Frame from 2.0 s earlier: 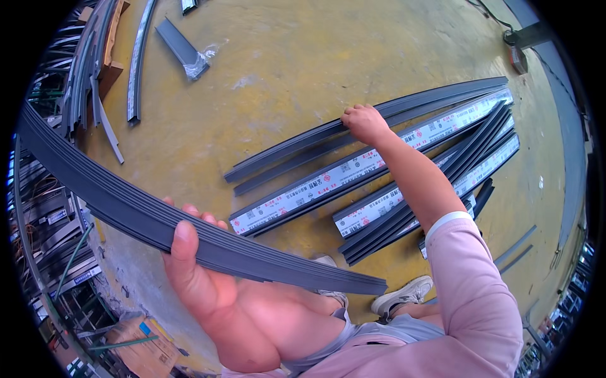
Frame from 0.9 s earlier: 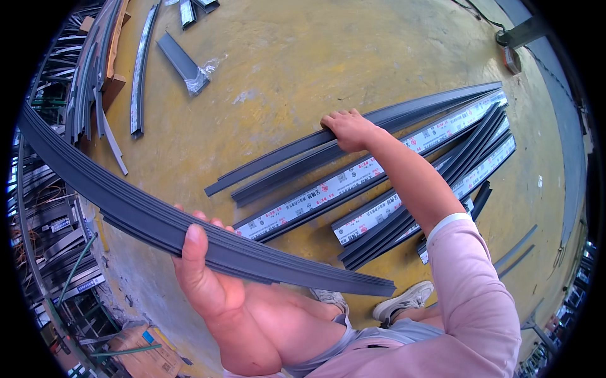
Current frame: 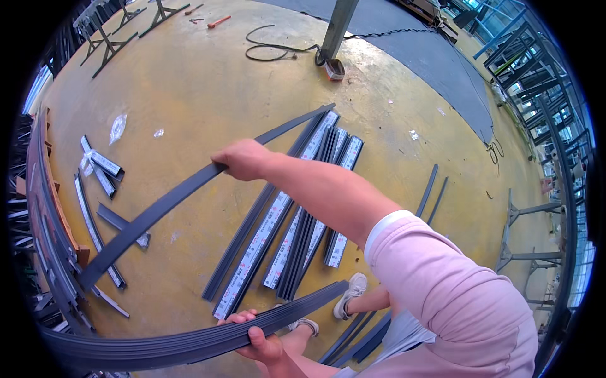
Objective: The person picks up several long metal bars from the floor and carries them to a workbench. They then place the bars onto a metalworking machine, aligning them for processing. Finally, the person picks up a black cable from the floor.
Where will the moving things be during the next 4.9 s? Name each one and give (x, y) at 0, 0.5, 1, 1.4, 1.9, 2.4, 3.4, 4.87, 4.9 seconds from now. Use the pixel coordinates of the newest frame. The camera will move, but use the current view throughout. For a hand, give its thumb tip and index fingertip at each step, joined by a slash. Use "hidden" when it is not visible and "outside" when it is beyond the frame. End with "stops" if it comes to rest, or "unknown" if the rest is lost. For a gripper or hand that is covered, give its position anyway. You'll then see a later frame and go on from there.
bundle of dark gray metal bars: (223, 338) hidden hidden hidden (439, 14) (456, 44) (487, 52) (541, 136) (542, 139)
long dark gray metal bar: (227, 163) (544, 81) (527, 150) (496, 147) (525, 124) (502, 124) (513, 105) (549, 162) (550, 164)
long dark gray metal bar: (227, 166) (547, 86) (528, 156) (498, 151) (525, 125) (503, 125) (513, 105) (549, 163) (550, 164)
right hand: (228, 169)/(223, 167) (534, 87)/(534, 80) (522, 158)/(523, 153) (493, 149)/(492, 150) (523, 118)/(521, 124) (499, 121)/(500, 122) (512, 101)/(511, 105) (549, 161)/(549, 162) (549, 162)/(549, 162)

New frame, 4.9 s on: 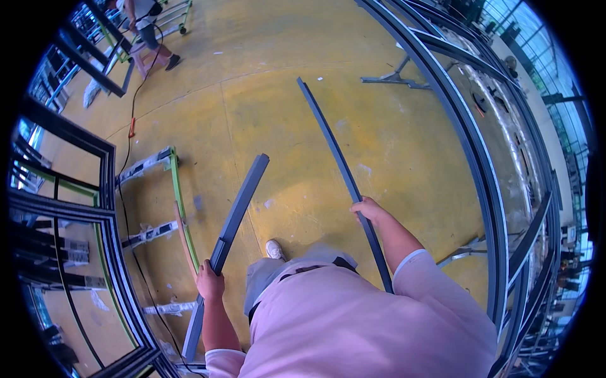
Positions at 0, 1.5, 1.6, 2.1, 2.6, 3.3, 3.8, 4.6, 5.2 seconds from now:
bundle of dark gray metal bars: (219, 255) (212, 30) (217, 24) (230, 16) outside outside outside outside outside
long dark gray metal bar: (359, 203) (291, 60) (291, 43) (293, 3) outside outside outside outside outside
long dark gray metal bar: (361, 203) (292, 60) (293, 43) (293, 2) outside outside outside outside outside
left hand: (219, 274)/(208, 263) (211, 33)/(205, 33) (216, 27)/(209, 27) (228, 17)/(223, 19) outside outside outside outside outside
right hand: (350, 209)/(354, 209) (285, 62)/(290, 66) (284, 43)/(287, 47) (289, 3)/(290, 4) outside/(289, 0) outside outside outside outside

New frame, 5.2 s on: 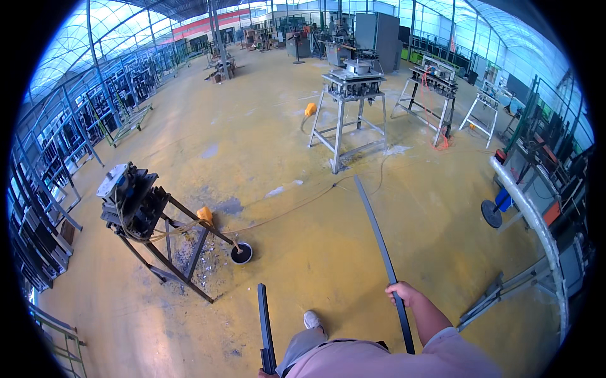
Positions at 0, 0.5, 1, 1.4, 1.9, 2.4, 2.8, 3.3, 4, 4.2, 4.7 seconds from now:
bundle of dark gray metal bars: (268, 357) (234, 250) (234, 214) (176, 166) (115, 177) (117, 184) (117, 189) (118, 180) stops
long dark gray metal bar: (394, 285) (339, 201) (274, 128) (241, 134) (203, 135) (191, 146) (176, 157) (148, 167) (153, 158) (165, 161) (159, 176)
long dark gray metal bar: (396, 285) (340, 201) (275, 127) (241, 134) (202, 135) (190, 146) (176, 157) (147, 167) (155, 157) (167, 160) (180, 167)
left hand: (273, 369)/(259, 364) (241, 259)/(228, 258) (243, 209)/(235, 216) (179, 158)/(172, 162) (125, 167)/(116, 172) (122, 175)/(110, 176) (116, 176)/(109, 184) (117, 169)/(111, 171) (154, 154)/(154, 162) (176, 162)/(171, 167) (190, 163)/(184, 171)
right hand: (386, 290)/(390, 292) (335, 208)/(336, 206) (273, 134)/(275, 133) (243, 139)/(242, 137) (207, 136)/(206, 136) (195, 145)/(193, 146) (181, 155)/(179, 156) (151, 168)/(150, 167) (152, 154)/(149, 162) (157, 156)/(155, 162) (145, 158)/(142, 162)

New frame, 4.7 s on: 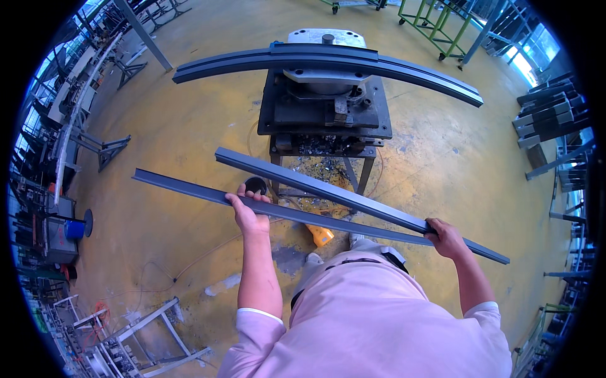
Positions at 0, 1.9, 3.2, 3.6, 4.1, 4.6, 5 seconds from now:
long dark gray metal bar: (350, 199) (413, 132) (418, 134) (409, 132) (411, 132) (402, 132) (406, 132)
long dark gray metal bar: (279, 212) (298, 188) (284, 247) (288, 255) (284, 256) (276, 249) (282, 241)
left hand: (226, 194)/(244, 186) (282, 176)/(282, 176) (257, 241)/(260, 241) (269, 248)/(271, 248) (265, 249)/(267, 248) (260, 241)/(262, 241) (264, 232)/(265, 233)
right hand: (428, 236)/(428, 222) (478, 153)/(475, 140) (473, 152)/(467, 137) (462, 150)/(455, 132) (456, 147)/(449, 131) (456, 148)/(449, 132) (462, 153)/(458, 133)

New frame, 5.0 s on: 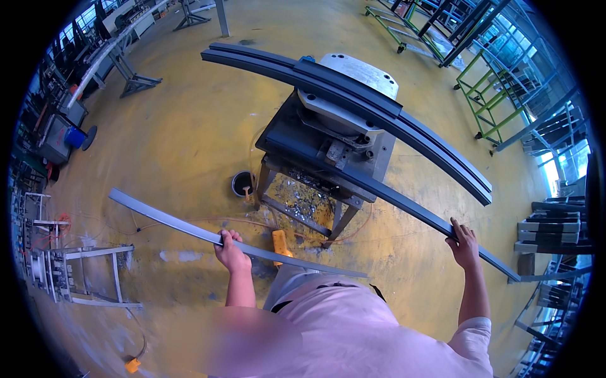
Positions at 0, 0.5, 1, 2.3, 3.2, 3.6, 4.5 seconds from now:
long dark gray metal bar: (398, 199) (375, 190) (359, 179) (261, 134) (257, 130) (257, 132) (245, 126)
long dark gray metal bar: (237, 246) (235, 244) (254, 245) (239, 247) (240, 236) (283, 225) (419, 273)
left hand: (223, 230)/(225, 231) (224, 228)/(226, 229) (234, 219)/(236, 221) (229, 230)/(230, 231) (231, 219)/(234, 221) (255, 197)/(260, 197) (229, 127)/(240, 135)
right hand: (449, 242)/(454, 221) (437, 236)/(445, 222) (457, 250)/(473, 236) (376, 198)/(386, 187) (376, 206)/(388, 191) (329, 259)/(331, 239) (426, 293)/(435, 275)

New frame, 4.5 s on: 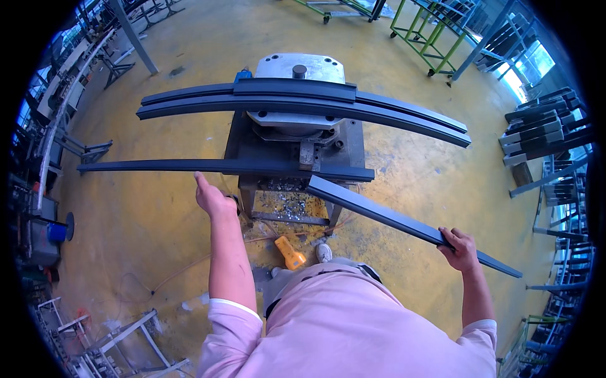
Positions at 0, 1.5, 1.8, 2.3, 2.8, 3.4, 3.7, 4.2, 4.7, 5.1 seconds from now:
long dark gray metal bar: (208, 165) (151, 281) (146, 292) (133, 284) (133, 283) (139, 285) (141, 277) (156, 295) (175, 289) (166, 290)
long dark gray metal bar: (426, 233) (387, 181) (388, 180) (390, 178) (389, 179) (392, 177) (395, 178) (389, 180) (364, 174) (303, 173)
left hand: (194, 172)/(207, 174) (156, 270)/(155, 278) (151, 283)/(152, 289) (135, 275)/(137, 283) (134, 274)/(137, 280) (141, 274)/(143, 278) (143, 266)/(145, 272) (156, 284)/(157, 291) (172, 275)/(171, 281) (165, 275)/(166, 281)
right hand: (439, 248)/(441, 229) (385, 189)/(379, 172) (388, 188)/(383, 171) (388, 186)/(385, 170) (387, 184)/(385, 169) (385, 184)/(383, 168) (395, 186)/(395, 166) (460, 193)/(459, 183) (371, 198)/(367, 180) (476, 194)/(475, 189)

